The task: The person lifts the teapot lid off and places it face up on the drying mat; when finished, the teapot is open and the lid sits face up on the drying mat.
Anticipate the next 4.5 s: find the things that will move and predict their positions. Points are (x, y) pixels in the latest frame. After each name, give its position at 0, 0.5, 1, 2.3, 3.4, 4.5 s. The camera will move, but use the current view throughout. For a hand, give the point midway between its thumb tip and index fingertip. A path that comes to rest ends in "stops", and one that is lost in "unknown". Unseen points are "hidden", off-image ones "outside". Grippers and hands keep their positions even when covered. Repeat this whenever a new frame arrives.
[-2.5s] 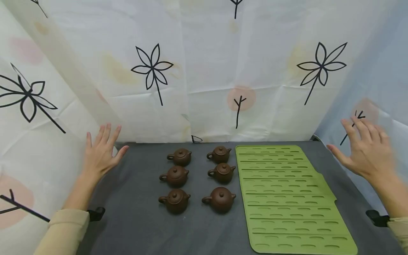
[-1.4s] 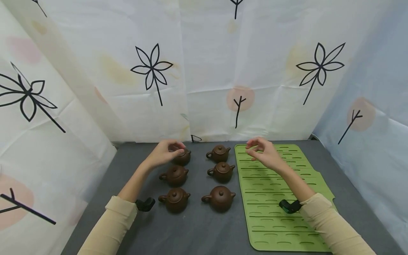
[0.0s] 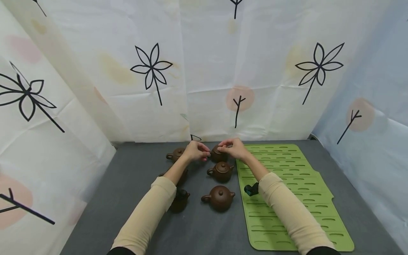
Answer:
brown clay teapot lid: (219, 149) (221, 144) (239, 141) (281, 156) (305, 170) (304, 170)
left hand: (208, 154) (209, 154) (209, 154) (209, 154) (208, 154) (209, 164)
right hand: (218, 147) (221, 143) (240, 141) (282, 154) (302, 168) (296, 160)

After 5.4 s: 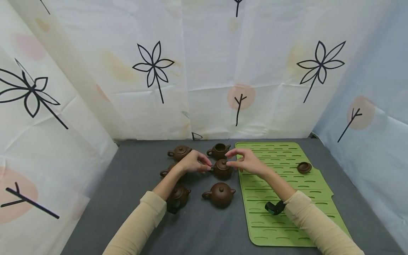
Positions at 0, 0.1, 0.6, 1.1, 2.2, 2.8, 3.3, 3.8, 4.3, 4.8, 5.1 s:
brown clay teapot lid: (222, 164) (222, 164) (223, 164) (223, 163) (266, 159) (302, 164) (308, 179) (309, 182) stops
left hand: (210, 169) (210, 169) (210, 169) (209, 169) (209, 169) (210, 169) (210, 168) (209, 168) (209, 171) (210, 185) (211, 191)
right hand: (227, 161) (223, 162) (221, 164) (222, 163) (266, 154) (299, 165) (309, 177) (310, 182) (311, 177) (277, 173) (244, 180)

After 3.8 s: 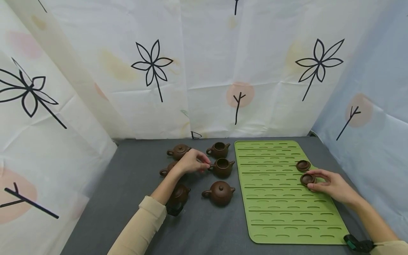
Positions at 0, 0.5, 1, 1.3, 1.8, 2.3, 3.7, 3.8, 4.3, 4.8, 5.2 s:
brown clay teapot lid: (221, 188) (221, 188) (221, 188) (221, 188) (220, 188) (221, 187) (271, 172) (273, 170) (286, 162) (286, 166) (286, 167)
left hand: (208, 166) (208, 170) (210, 184) (210, 189) (210, 192) (210, 192) (209, 192) (210, 193) (209, 193) (209, 193) (205, 191)
right hand: (309, 180) (310, 175) (276, 172) (243, 179) (220, 188) (219, 189) (273, 167) (277, 166) (287, 162) (286, 165) (287, 166)

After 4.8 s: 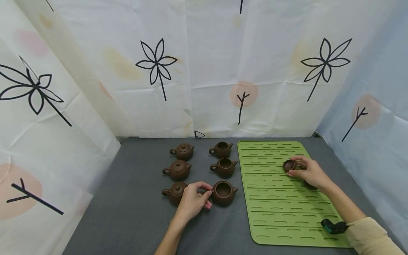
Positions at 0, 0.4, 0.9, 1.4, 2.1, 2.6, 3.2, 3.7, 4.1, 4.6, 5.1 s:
brown clay teapot lid: (178, 188) (178, 188) (178, 188) (178, 188) (178, 188) (178, 190) (178, 188) (200, 170) (237, 161) (263, 162) (285, 170)
left hand: (212, 192) (208, 190) (190, 185) (164, 186) (164, 191) stops
right hand: (290, 165) (291, 167) (284, 161) (248, 162) (181, 182) (173, 189) (175, 187) (200, 169) (236, 157) (263, 161) (285, 169)

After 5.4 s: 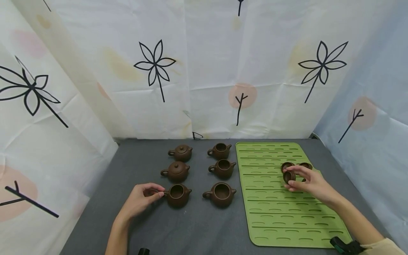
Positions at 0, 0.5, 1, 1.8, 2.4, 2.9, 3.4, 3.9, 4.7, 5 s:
brown clay teapot lid: (177, 167) (177, 167) (177, 167) (177, 167) (177, 167) (177, 167) (182, 157) (218, 144) (270, 158) (275, 171)
left hand: (163, 193) (163, 193) (160, 187) (160, 170) stops
right hand: (289, 176) (291, 182) (293, 175) (224, 158) (176, 162) (173, 167) (180, 156) (218, 138) (271, 158) (277, 170)

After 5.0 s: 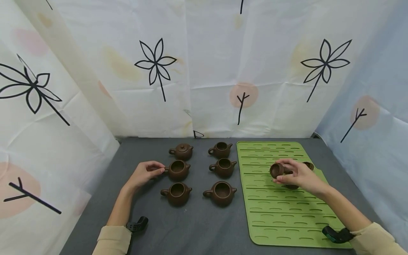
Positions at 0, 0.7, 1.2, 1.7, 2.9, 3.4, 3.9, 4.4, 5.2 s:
brown clay teapot lid: (276, 171) (275, 179) stops
brown clay teapot lid: (183, 147) (183, 147) (183, 147) (183, 147) (181, 149) (184, 145) (193, 130) (224, 129) (271, 148)
left hand: (163, 170) (163, 166) (163, 153) (168, 149) (170, 150) (170, 149) (170, 150) (169, 151) (165, 152)
right hand: (277, 170) (276, 180) (263, 161) (206, 144) (180, 148) (180, 144) (193, 129) (224, 128) (269, 150)

